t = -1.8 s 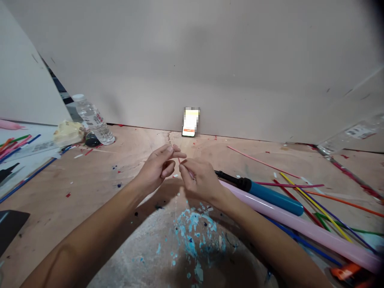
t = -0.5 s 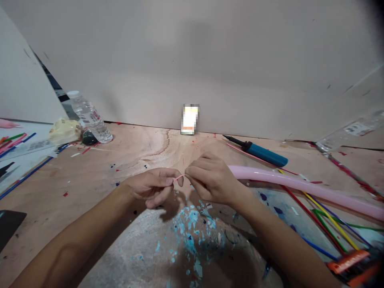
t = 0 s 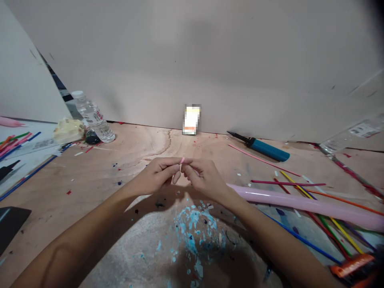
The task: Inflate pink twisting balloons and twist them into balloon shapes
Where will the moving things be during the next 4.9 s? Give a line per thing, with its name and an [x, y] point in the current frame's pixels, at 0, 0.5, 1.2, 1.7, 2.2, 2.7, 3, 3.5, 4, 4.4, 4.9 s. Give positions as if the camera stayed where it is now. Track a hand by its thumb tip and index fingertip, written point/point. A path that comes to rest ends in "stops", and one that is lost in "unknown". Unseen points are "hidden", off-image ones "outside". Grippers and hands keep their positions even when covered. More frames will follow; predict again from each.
long pink twisting balloon: [297, 202] [289, 220] [297, 213] [296, 223] [288, 214] [289, 217] [291, 216] [294, 211] [295, 214] [298, 216] [297, 213]
left hand: [183, 166]/[191, 168] [170, 164]/[177, 153] [175, 168]/[185, 164] [173, 178]/[178, 170] [179, 169]/[182, 180] [171, 172]/[174, 179] [174, 171]/[172, 179] [182, 181]/[180, 185] [178, 181]/[177, 187] [183, 186]/[180, 189] [186, 192]/[182, 197]
right hand: [184, 166]/[179, 175] [177, 172]/[179, 179] [182, 168]/[182, 172] [181, 169]/[181, 175] [183, 171]/[188, 178] [181, 173]/[185, 181] [178, 171]/[185, 180] [183, 176]/[183, 181] [186, 179]/[186, 180] [191, 182]/[191, 183] [191, 185]/[191, 187]

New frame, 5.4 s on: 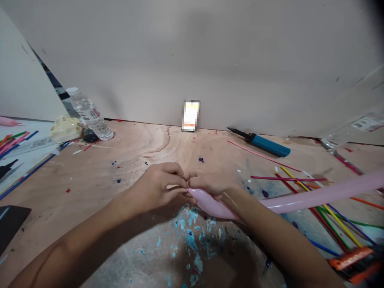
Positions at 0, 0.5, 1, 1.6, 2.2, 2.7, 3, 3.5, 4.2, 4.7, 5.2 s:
long pink twisting balloon: [297, 202] [295, 205] [299, 230] [324, 238] [300, 195] [326, 226] [333, 233] [321, 237] [243, 147] [241, 145] [263, 159]
left hand: [188, 188]/[188, 193] [183, 188]/[180, 190] [167, 156]/[164, 159] [163, 152]/[162, 149] [184, 168]/[183, 159] [190, 175]/[189, 166] [193, 179]/[189, 171] [187, 189]/[186, 175] [189, 161]/[188, 177] [182, 159]/[180, 167] [181, 164]/[179, 162]
right hand: [188, 192]/[188, 194] [185, 190]/[183, 193] [187, 170]/[190, 180] [180, 169]/[183, 160] [194, 169]/[194, 162] [203, 176]/[202, 170] [203, 179]/[201, 172] [198, 188]/[200, 180] [190, 159]/[184, 156] [201, 155]/[196, 150] [198, 159]/[195, 148]

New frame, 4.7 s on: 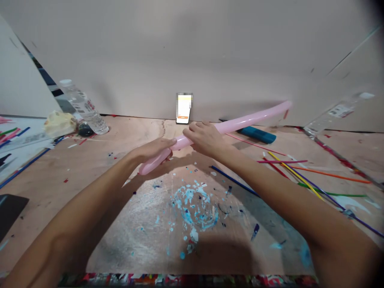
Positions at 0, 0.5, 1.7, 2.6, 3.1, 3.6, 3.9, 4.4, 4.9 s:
long pink twisting balloon: [228, 126] [247, 137] [194, 115] [196, 196] [205, 202] [212, 193] [223, 202] [223, 203] [201, 208]
left hand: [176, 143]/[174, 151] [175, 147]/[174, 147] [149, 97]/[154, 97] [145, 114]/[174, 107] [165, 134]/[186, 116] [188, 133]/[184, 129] [177, 124]/[177, 120] [148, 129]/[161, 101] [150, 134]/[167, 103]
right hand: [194, 140]/[189, 136] [191, 145]/[188, 134] [176, 118]/[178, 117] [171, 162]/[171, 170] [177, 169]/[181, 176] unknown

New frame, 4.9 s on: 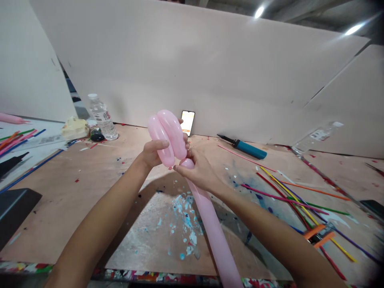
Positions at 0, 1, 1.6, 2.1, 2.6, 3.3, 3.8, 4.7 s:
long pink twisting balloon: [203, 204] [205, 184] [194, 194] [198, 193] [188, 194] [188, 195] [190, 196] [186, 197]
left hand: [169, 143]/[181, 122] [162, 121]/[174, 106] [175, 124]/[180, 125] [191, 134]/[195, 138] [182, 133]/[190, 144] [185, 134]/[191, 149] [187, 133]/[192, 145] [188, 142]/[195, 143]
right hand: [175, 167]/[180, 157] [186, 144]/[179, 150] [176, 152]/[180, 150] [190, 144]/[185, 145] [186, 144]/[185, 147] [192, 140]/[192, 145] [193, 141]/[193, 145] [195, 143]/[191, 145]

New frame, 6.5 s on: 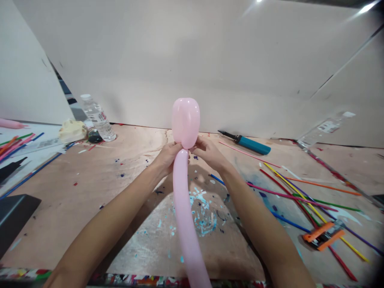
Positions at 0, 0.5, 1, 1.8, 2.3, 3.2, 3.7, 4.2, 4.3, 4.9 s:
long pink twisting balloon: [182, 200] [199, 200] [194, 201] [207, 202] [201, 200] [202, 200] [203, 200] [204, 200] [205, 200] [228, 205]
right hand: [188, 149]/[185, 145] [191, 139]/[187, 142] [189, 141]/[187, 146] [184, 144]/[184, 140] [186, 142]/[184, 146] [188, 167]/[178, 175] [190, 173]/[182, 177] [186, 180]/[187, 178] [182, 177]/[186, 175] [183, 154]/[189, 144]

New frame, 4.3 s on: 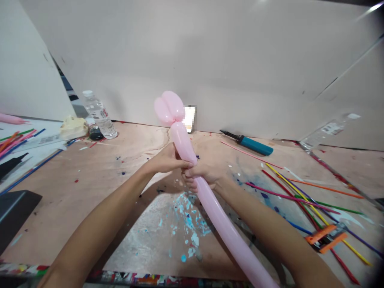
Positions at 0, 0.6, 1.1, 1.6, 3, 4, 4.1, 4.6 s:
long pink twisting balloon: [208, 200] [231, 205] [212, 201] [222, 203] [228, 205] [231, 189] stops
left hand: [194, 166]/[193, 158] [189, 144]/[178, 148] [189, 152]/[191, 144] [190, 146]/[184, 148] [186, 146]/[183, 148] [171, 151]/[172, 141] [173, 159]/[177, 148] [181, 162]/[181, 136]
right hand: [185, 176]/[188, 174] [186, 153]/[191, 142] [186, 165]/[185, 170] [180, 159]/[186, 148] [182, 151]/[181, 148] [192, 154]/[193, 151] [194, 151]/[196, 150] [192, 150]/[195, 148]

